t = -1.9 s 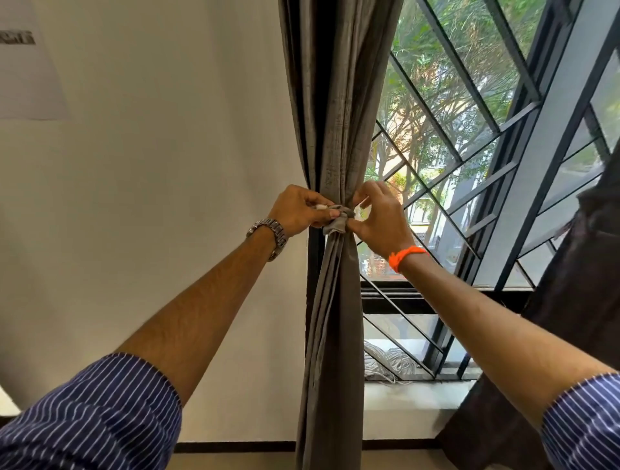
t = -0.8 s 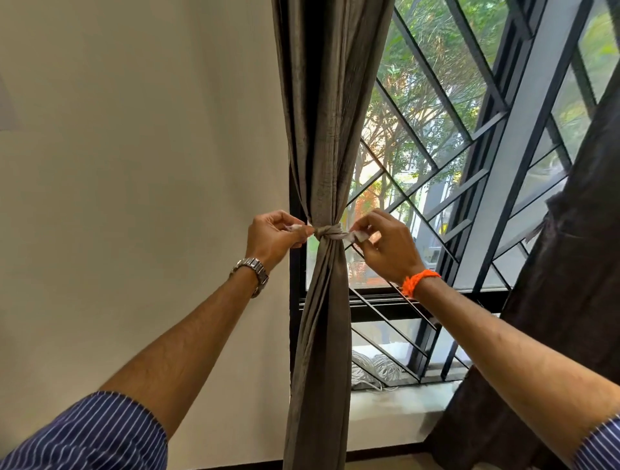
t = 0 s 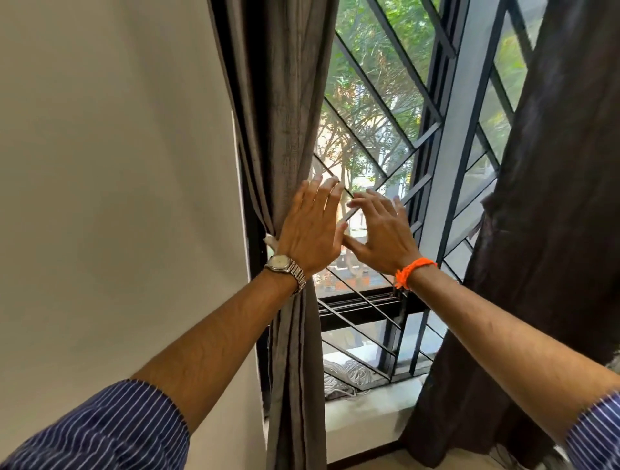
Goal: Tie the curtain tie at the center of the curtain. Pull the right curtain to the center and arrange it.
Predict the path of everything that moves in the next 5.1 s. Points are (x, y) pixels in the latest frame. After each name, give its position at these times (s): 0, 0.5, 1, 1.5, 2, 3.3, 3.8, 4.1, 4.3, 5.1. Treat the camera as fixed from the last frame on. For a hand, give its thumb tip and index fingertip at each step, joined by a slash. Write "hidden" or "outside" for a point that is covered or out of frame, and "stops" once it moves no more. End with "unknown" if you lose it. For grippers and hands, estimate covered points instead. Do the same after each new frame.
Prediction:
dark brown curtain: (547, 237) (547, 237) (547, 237) (547, 237) (547, 237) outside outside outside outside outside
left hand: (347, 223)/(339, 184) (422, 218)/(410, 171) (494, 212)/(486, 165) (540, 211)/(533, 166) (559, 202)/(546, 158) (613, 180)/(558, 159) outside/(592, 149) outside/(594, 153) outside/(599, 165) (593, 162)/(578, 168)
right hand: (340, 232)/(350, 205) (434, 221)/(456, 183) (521, 211)/(555, 170) (571, 206)/(607, 169) (581, 205)/(608, 162) (591, 179)/outside (604, 178)/(613, 163) (607, 182)/(608, 188) (612, 186)/(610, 193) outside

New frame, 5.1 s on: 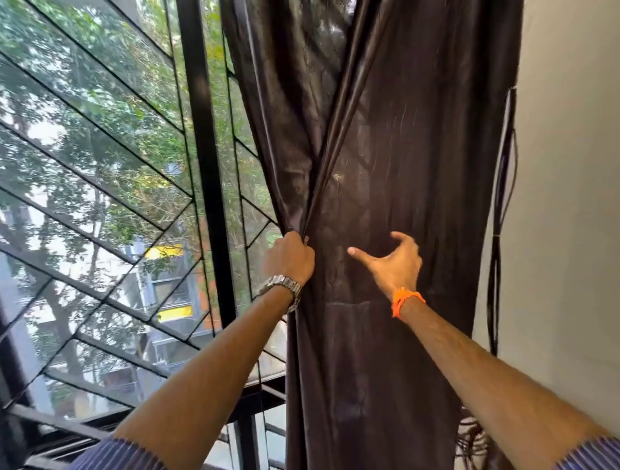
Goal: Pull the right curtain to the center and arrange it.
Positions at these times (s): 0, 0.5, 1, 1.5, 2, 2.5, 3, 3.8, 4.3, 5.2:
dark brown curtain: (383, 228) (354, 230) (335, 232) (359, 239) (392, 242) (398, 244) (381, 242) (338, 240) (368, 245) (410, 239)
left hand: (302, 240)/(297, 247) (273, 226)/(278, 227) (271, 229)/(278, 233) (323, 266)/(327, 248) (381, 254)/(383, 258) (364, 259)/(364, 263) (343, 255)/(345, 255) (306, 242)/(306, 240) (348, 262)/(344, 269) (437, 277)/(406, 290)
right hand: (350, 247)/(392, 235) (323, 245)/(371, 235) (326, 248)/(334, 244) (366, 261)/(370, 258) (362, 302)/(367, 257) (372, 320)/(362, 274) (374, 279)/(412, 253) (350, 246)/(356, 241) (398, 260)/(400, 262) (405, 322)/(394, 299)

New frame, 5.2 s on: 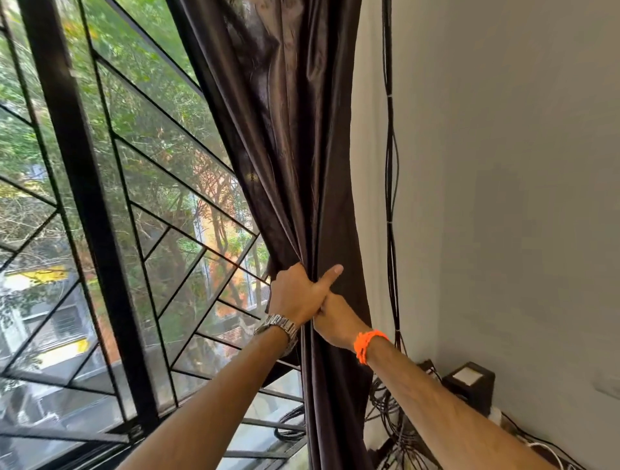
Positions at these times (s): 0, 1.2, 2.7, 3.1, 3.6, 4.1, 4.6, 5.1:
dark brown curtain: (315, 233) (296, 239) (270, 228) (268, 217) (277, 169) (264, 143) (277, 166) (270, 165)
left hand: (338, 265)/(314, 281) (291, 269)/(281, 284) (308, 271)/(287, 274) (291, 271)/(279, 277) (303, 280)/(302, 276) (299, 283)/(294, 276) (306, 271)/(285, 239) (263, 184)/(257, 190)
right hand: (316, 311)/(306, 291) (322, 275)/(329, 271) (292, 289)/(286, 281) (293, 313)/(287, 317) (252, 111)/(289, 104) (267, 84)/(282, 58) (295, 227)/(322, 213) (287, 216)/(279, 220)

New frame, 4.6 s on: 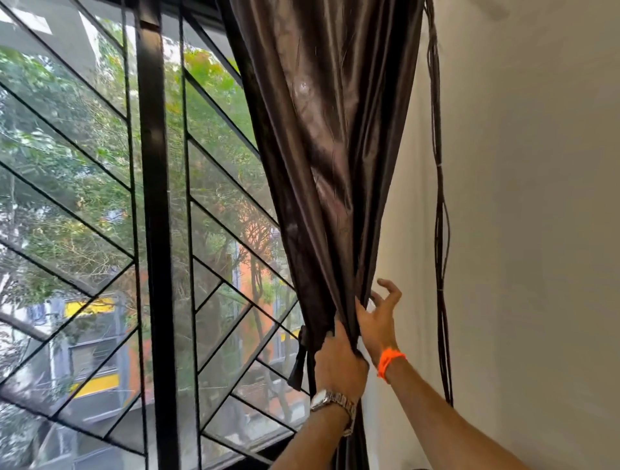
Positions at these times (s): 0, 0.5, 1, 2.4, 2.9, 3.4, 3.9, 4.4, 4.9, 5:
dark brown curtain: (331, 233) (327, 233) (316, 230) (343, 203) (357, 211) (357, 214) (370, 218) (364, 218) (349, 186) (340, 186)
left hand: (355, 343)/(335, 306) (319, 252)/(312, 256) (310, 258)/(302, 237) (306, 259)/(319, 240) (330, 237)/(327, 212) (327, 232)/(331, 205) (337, 228)/(338, 180) (325, 218)/(327, 172) (291, 216)/(309, 185) (293, 215)/(311, 187)
right hand: (347, 295)/(375, 282) (340, 284)/(332, 288) (310, 297)/(312, 295) (359, 257)/(367, 250) (368, 236)/(367, 233) (353, 233)/(352, 240) (337, 249)/(337, 251) (322, 254)/(322, 255) (363, 239)/(408, 250) (362, 241)/(400, 252)

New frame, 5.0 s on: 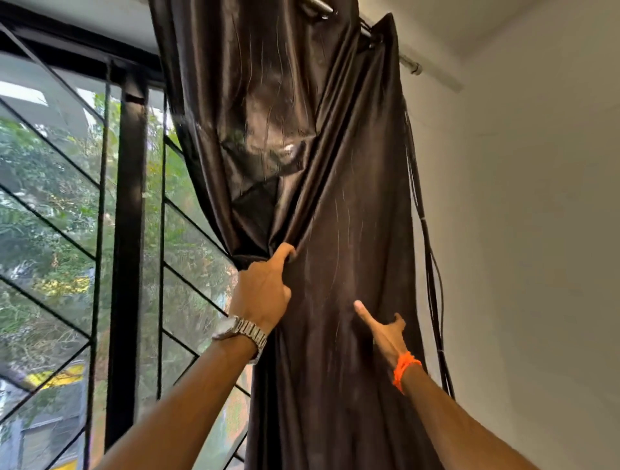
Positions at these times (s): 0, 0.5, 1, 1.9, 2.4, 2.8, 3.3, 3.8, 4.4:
dark brown curtain: (325, 247) (327, 253) (320, 251) (316, 240) (238, 216) (107, 213) outside (109, 268) (175, 298)
left hand: (274, 283)/(293, 252) (307, 295)/(321, 267) (325, 284)/(329, 250) (326, 299)/(325, 292) (222, 304)/(227, 293) (36, 316)/(49, 300) outside (126, 366)/(138, 343) (150, 323)/(134, 329)
right hand: (352, 305)/(393, 314) (359, 308)/(368, 306) (343, 310)/(344, 293) (325, 221)/(324, 217) (223, 187)/(226, 191) (73, 177)/(89, 180) outside (120, 279)/(151, 267) (187, 312)/(201, 303)

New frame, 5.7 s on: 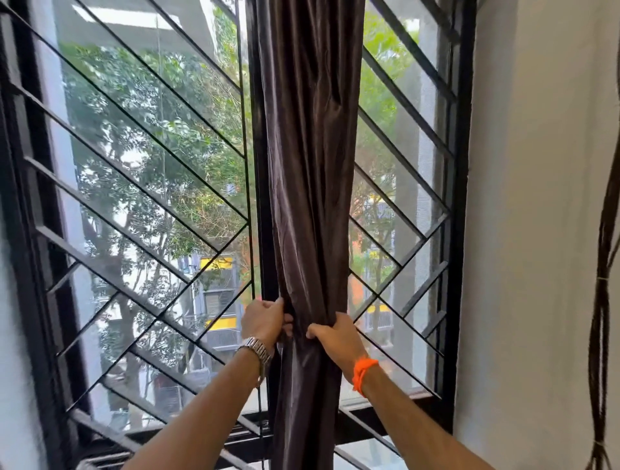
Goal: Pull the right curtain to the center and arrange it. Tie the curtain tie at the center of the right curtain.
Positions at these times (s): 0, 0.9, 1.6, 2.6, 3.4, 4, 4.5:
dark brown curtain: (312, 237) (319, 236) (331, 246) (325, 256) (271, 250) (267, 256) (304, 256)
dark brown curtain tie: (283, 322) (307, 320) (375, 329) (334, 331) (263, 319) (269, 319) (295, 315)
left hand: (281, 298)/(285, 313) (296, 303)/(293, 308) (324, 311)/(338, 317) (316, 324)/(311, 321) (264, 309)/(267, 295) (266, 308)/(268, 301) (305, 323)/(287, 302)
right hand: (308, 335)/(306, 324) (327, 341)/(329, 325) (319, 336)/(339, 330) (331, 337)/(326, 323) (279, 301)/(278, 287) (290, 320)/(267, 299) (311, 293)/(298, 291)

